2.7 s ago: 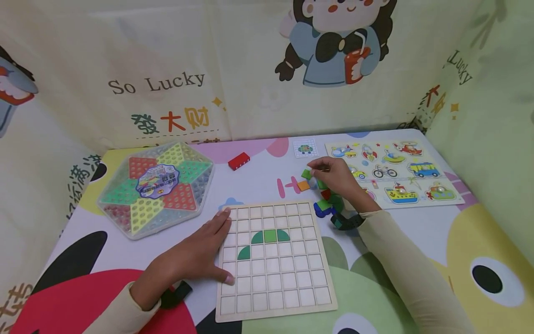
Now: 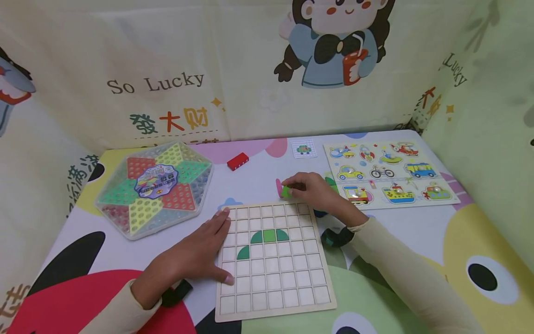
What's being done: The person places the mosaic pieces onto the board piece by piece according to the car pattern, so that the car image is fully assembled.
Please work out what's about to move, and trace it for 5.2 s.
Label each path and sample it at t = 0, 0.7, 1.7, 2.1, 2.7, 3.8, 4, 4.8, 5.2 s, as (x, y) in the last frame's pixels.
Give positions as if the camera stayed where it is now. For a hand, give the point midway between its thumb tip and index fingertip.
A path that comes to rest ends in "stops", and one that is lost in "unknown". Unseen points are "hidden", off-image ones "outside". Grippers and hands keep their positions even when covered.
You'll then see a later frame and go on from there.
light green square tile: (285, 193) (269, 223) (255, 250) stops
right hand: (286, 190) (268, 221) (252, 251) (251, 252) (248, 250) (288, 191) (297, 182) stops

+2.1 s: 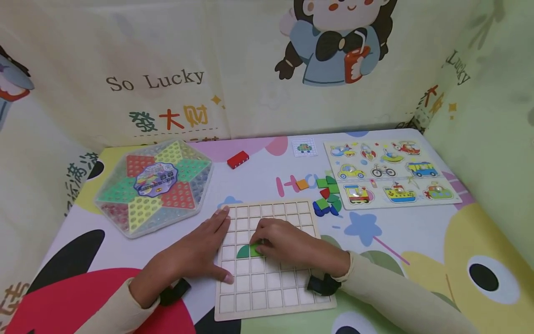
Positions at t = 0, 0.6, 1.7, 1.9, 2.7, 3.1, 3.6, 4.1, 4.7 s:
right hand: (251, 251) (248, 249) (288, 190) (298, 181) (301, 180) (300, 184) (299, 186) (300, 186) (294, 191)

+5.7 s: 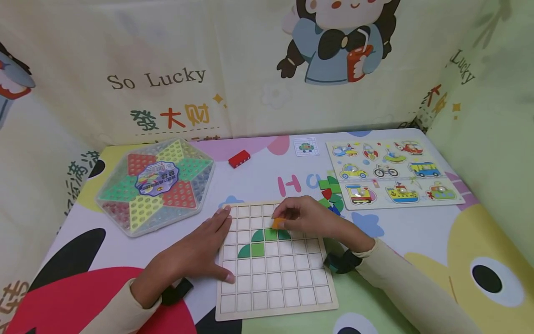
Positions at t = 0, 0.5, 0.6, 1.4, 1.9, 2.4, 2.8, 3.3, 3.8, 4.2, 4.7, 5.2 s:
orange square tile: (278, 224) (271, 239) (270, 243) (270, 250) stops
red quarter-circle tile: (326, 194) (326, 194) (326, 194) (326, 194) (326, 194) (326, 194) (326, 194) (326, 194) (327, 194) (323, 189) (315, 193) (311, 192)
right hand: (276, 224) (269, 239) (267, 244) (266, 250) (262, 244) (269, 240) (286, 229) (310, 209) (330, 190) (325, 191) (314, 188) (313, 188)

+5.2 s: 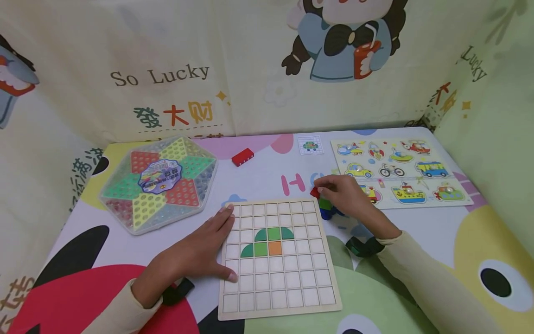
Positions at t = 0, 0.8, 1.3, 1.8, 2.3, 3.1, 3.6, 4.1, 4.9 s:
red quarter-circle tile: (315, 192) (314, 192) (313, 190) (307, 203) (303, 210) (289, 234) (287, 246) stops
right hand: (317, 187) (311, 192) (310, 189) (306, 201) (301, 210) (286, 235) (283, 247) (283, 251) (284, 243)

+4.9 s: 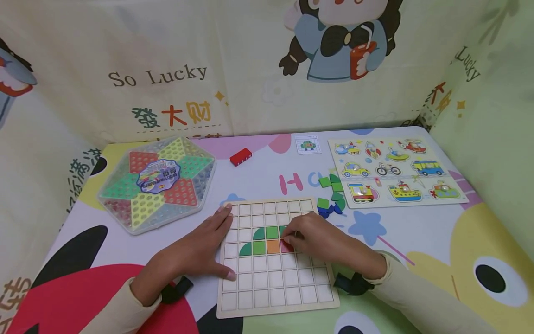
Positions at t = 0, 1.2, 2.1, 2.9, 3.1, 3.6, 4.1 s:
dark green quarter-circle tile: (340, 203) hidden hidden (327, 193) stops
dark green quarter-circle tile: (336, 196) (336, 196) (331, 195) (321, 188) (318, 188) stops
right hand: (282, 242) (322, 214) (337, 200) (329, 188) (324, 189) (324, 193) (323, 193)

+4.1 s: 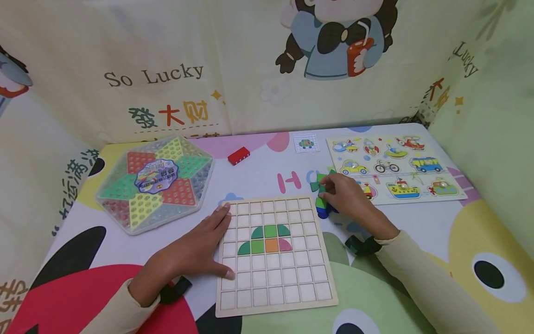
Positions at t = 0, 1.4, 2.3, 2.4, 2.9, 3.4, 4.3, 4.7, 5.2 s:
dark green quarter-circle tile: (322, 189) (299, 217) (297, 245) stops
right hand: (321, 191) (298, 217) (294, 244) (294, 244) (294, 242) (304, 216) (317, 185) (314, 186) (312, 189)

